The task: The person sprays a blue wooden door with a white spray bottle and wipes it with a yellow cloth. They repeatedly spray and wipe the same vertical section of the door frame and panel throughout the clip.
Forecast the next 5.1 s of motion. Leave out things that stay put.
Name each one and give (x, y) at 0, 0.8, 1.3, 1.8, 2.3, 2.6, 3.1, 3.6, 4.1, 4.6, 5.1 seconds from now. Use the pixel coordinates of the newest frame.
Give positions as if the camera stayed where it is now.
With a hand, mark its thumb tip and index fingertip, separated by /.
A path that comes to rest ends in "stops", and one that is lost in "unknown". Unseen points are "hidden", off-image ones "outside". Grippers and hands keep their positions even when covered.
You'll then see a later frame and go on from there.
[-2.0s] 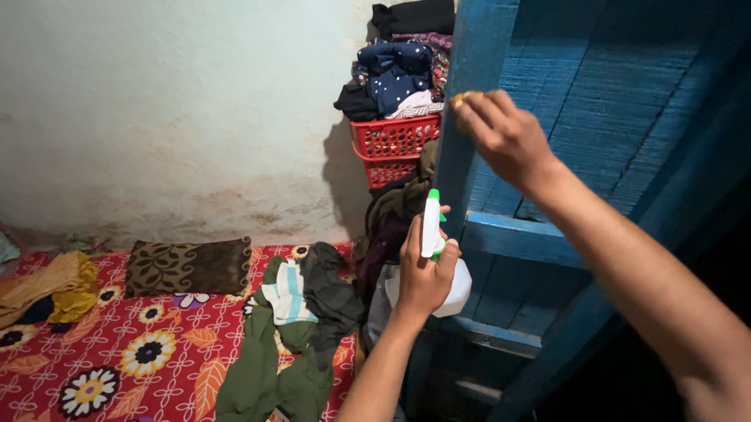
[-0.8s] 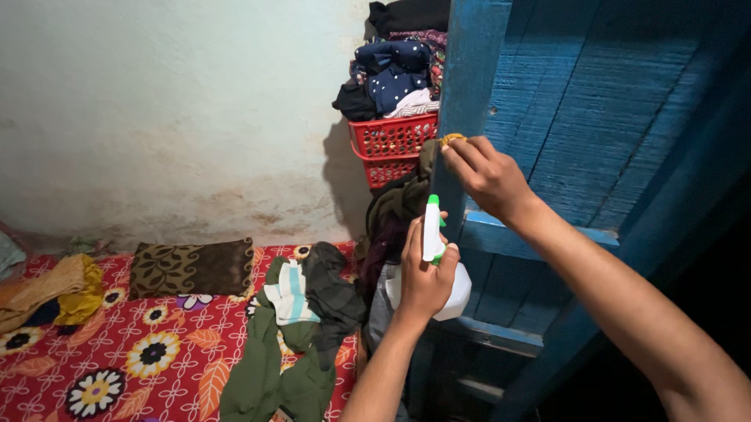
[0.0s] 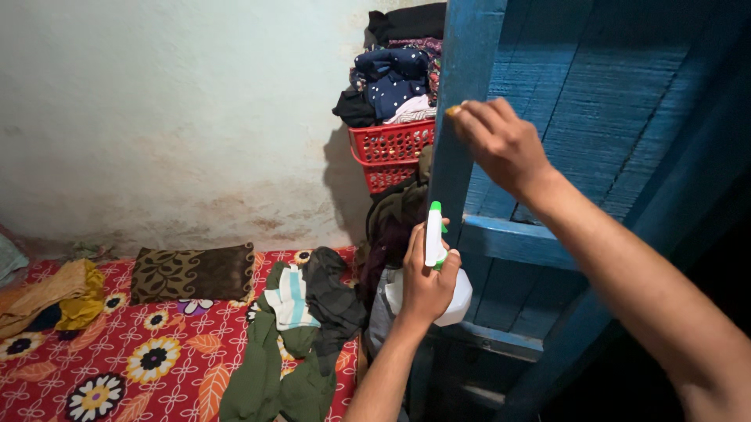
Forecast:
white spray bottle with green nozzle: (441, 267) (441, 270) (440, 272) (439, 273) (440, 273) (439, 274) (440, 276) (440, 279) (438, 284) stops
small yellow wiping cloth: (453, 111) (447, 144) (440, 163) (449, 101) (452, 136) (449, 152) (455, 139) (447, 137) (441, 161) (440, 182) (452, 173)
left hand: (454, 252)/(445, 225) (453, 254)/(445, 228) (452, 257)/(445, 227) (451, 257)/(443, 229) (452, 257)/(443, 231) (450, 259)/(443, 230) (452, 261)/(443, 233) (452, 264)/(443, 236) (449, 268)/(439, 245) stops
right hand: (461, 126)/(459, 111) (452, 168)/(445, 149) (452, 183)/(439, 165) (453, 116)/(454, 107) (455, 160)/(449, 145) (455, 175)/(446, 159) (467, 148)/(465, 130) (452, 156)/(459, 123) (461, 176)/(448, 149) (463, 201)/(447, 175) (474, 189)/(458, 166)

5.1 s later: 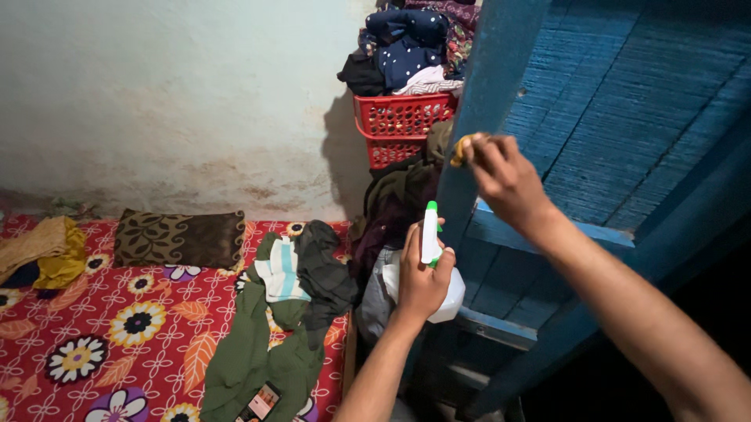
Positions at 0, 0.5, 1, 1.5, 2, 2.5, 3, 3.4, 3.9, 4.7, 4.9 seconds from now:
small yellow wiping cloth: (461, 149) (503, 85) (487, 123) (471, 156) (463, 171) (465, 116) (449, 145) (446, 176) (460, 154) (473, 127) (463, 144)
right hand: (482, 167)/(469, 141) (526, 99)/(508, 74) (508, 140)/(493, 115) (488, 176)/(474, 150) (477, 191)/(468, 166) (483, 137)/(472, 111) (464, 170)/(453, 141) (458, 201)/(450, 172) (475, 174)/(464, 148) (490, 147)/(477, 123) (478, 162)/(468, 140)

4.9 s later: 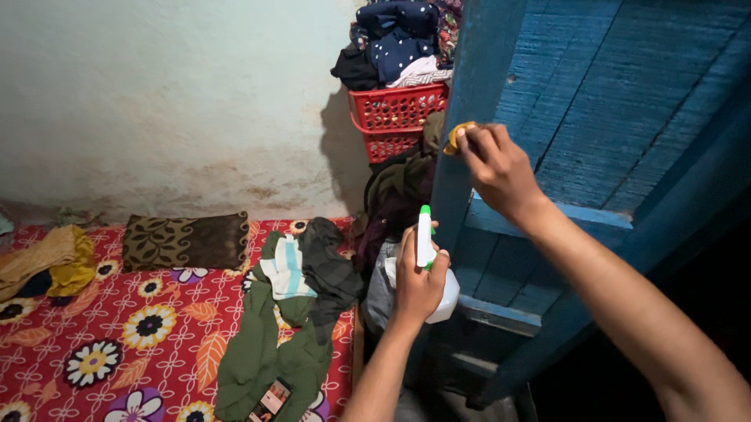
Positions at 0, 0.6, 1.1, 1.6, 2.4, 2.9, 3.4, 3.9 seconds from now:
white spray bottle with green nozzle: (429, 267) (426, 271) (420, 277) (412, 293) (409, 299) (394, 299) (399, 286) (406, 279)
small yellow wiping cloth: (458, 137) (448, 175) (451, 131) (445, 146) (433, 190) (437, 165) (458, 114) (468, 45)
left hand: (443, 252)/(435, 226) (438, 256)/(431, 228) (434, 264)/(427, 234) (424, 280)/(418, 249) (422, 287)/(418, 256) (408, 287)/(406, 257) (414, 276)/(414, 243) (423, 269)/(421, 235)
right hand: (473, 154)/(463, 133) (463, 196)/(452, 169) (477, 153)/(464, 128) (464, 170)/(454, 146) (449, 215)/(439, 190) (457, 190)/(446, 165) (478, 141)/(467, 112) (492, 73)/(483, 41)

